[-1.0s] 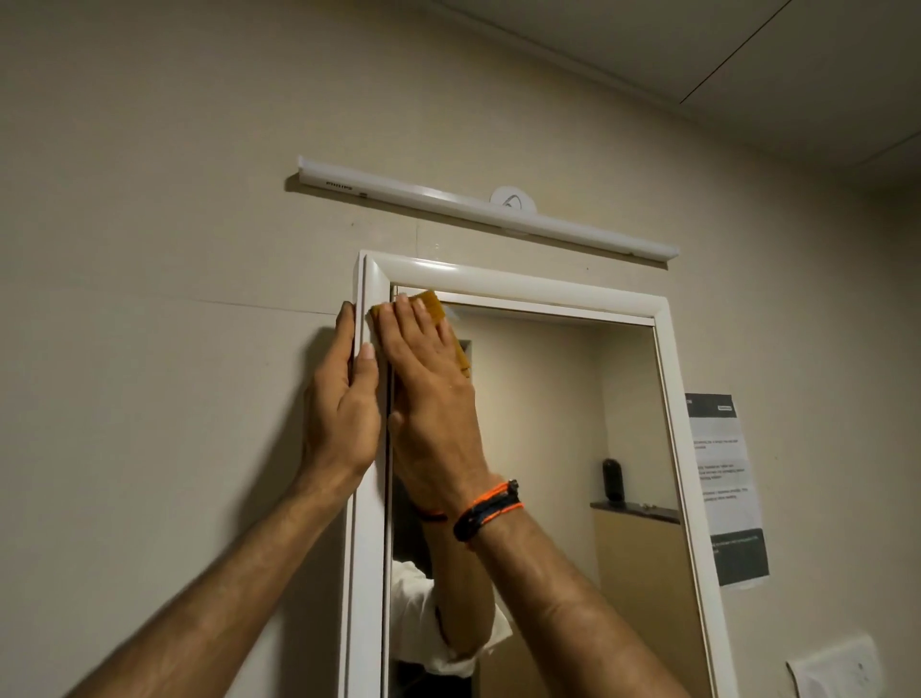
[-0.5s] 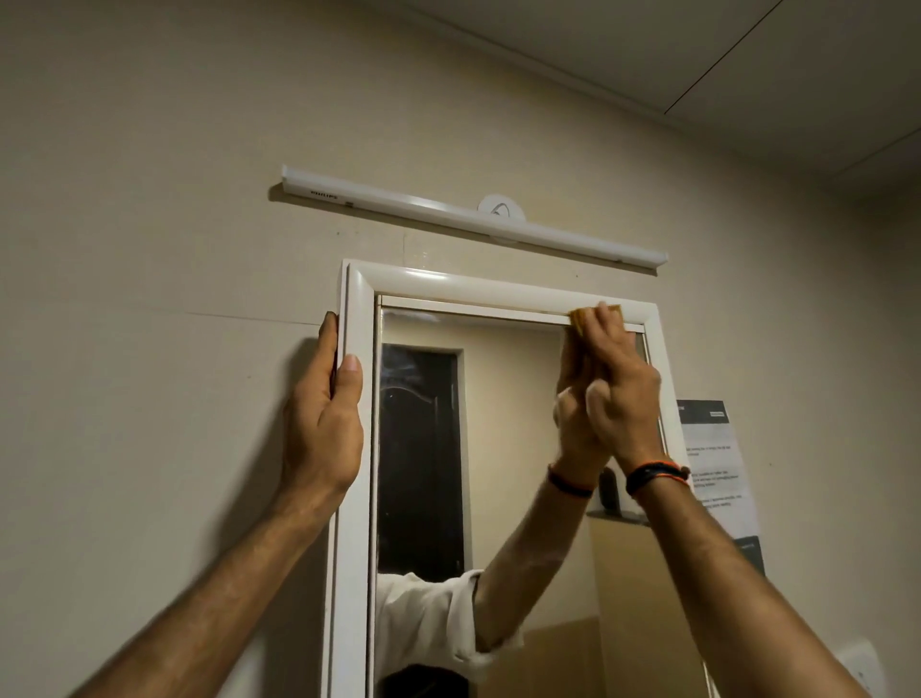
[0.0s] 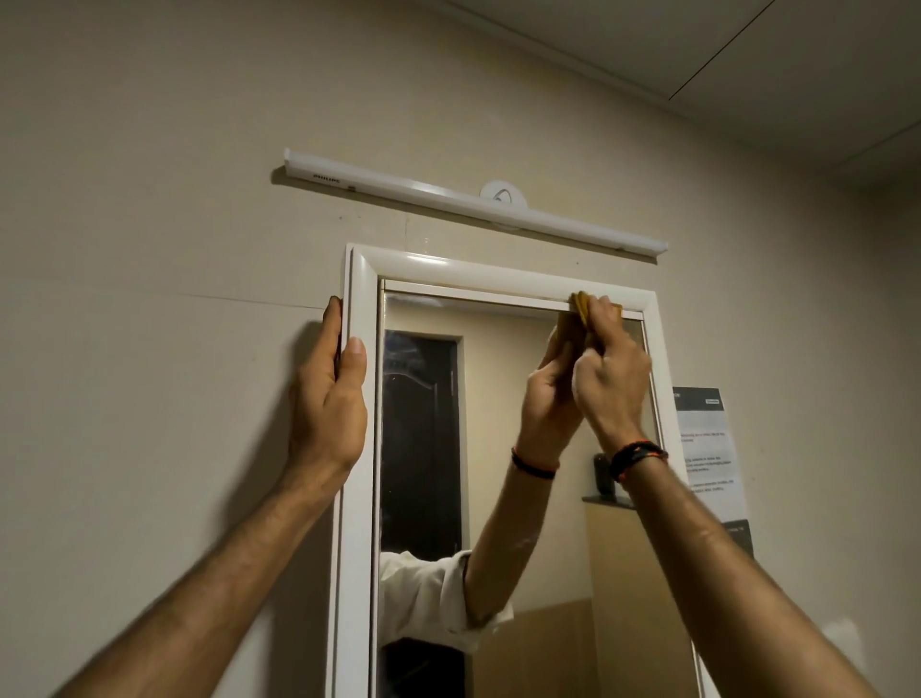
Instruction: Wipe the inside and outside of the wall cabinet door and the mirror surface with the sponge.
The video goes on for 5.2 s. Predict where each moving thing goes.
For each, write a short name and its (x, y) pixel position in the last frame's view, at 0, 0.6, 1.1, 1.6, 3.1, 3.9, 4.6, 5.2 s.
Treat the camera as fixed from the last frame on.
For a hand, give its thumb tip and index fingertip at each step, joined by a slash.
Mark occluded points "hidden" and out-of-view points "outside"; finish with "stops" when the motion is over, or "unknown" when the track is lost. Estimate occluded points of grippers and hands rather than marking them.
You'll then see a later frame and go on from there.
yellow sponge cloth: (590, 308) (394, 359) (405, 377) (328, 637) outside outside outside outside
left hand: (351, 341)/(333, 301) (351, 382)/(336, 336) (333, 450)/(326, 399) (249, 691)/(316, 658) outside outside outside outside
right hand: (595, 356)/(598, 295) (395, 422)/(382, 356) (420, 434)/(418, 359) outside/(326, 637) outside outside outside outside

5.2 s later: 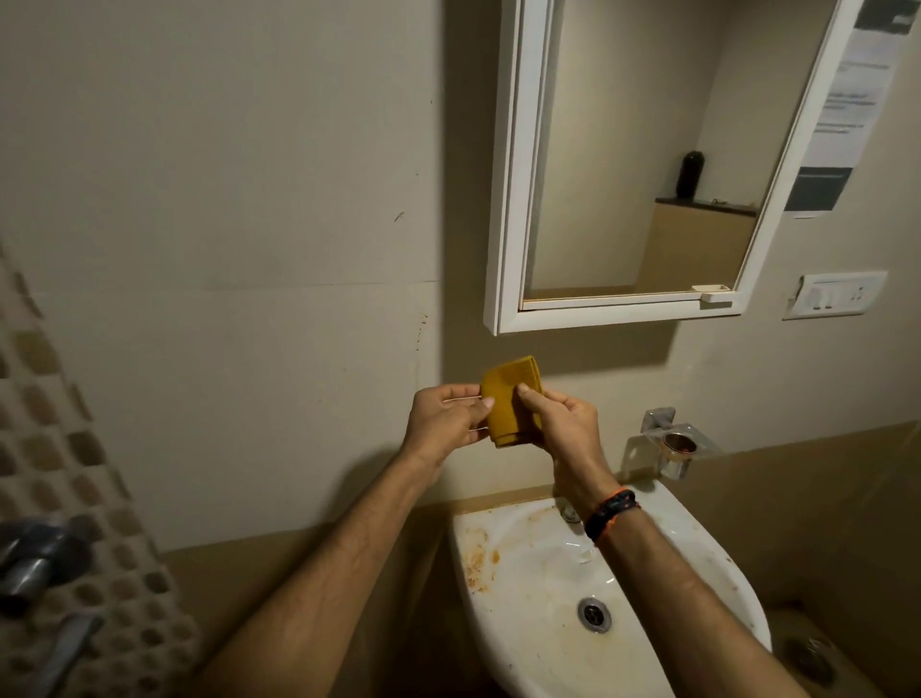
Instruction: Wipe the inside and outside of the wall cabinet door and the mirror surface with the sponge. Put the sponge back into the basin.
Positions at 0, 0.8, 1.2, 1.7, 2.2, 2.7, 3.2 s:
yellow sponge cloth: (512, 400) (310, 632) outside outside outside outside outside
left hand: (490, 399)/(481, 390) (288, 650)/(270, 623) outside outside outside outside outside
right hand: (520, 389)/(514, 390) (330, 615)/(315, 622) outside outside outside outside outside

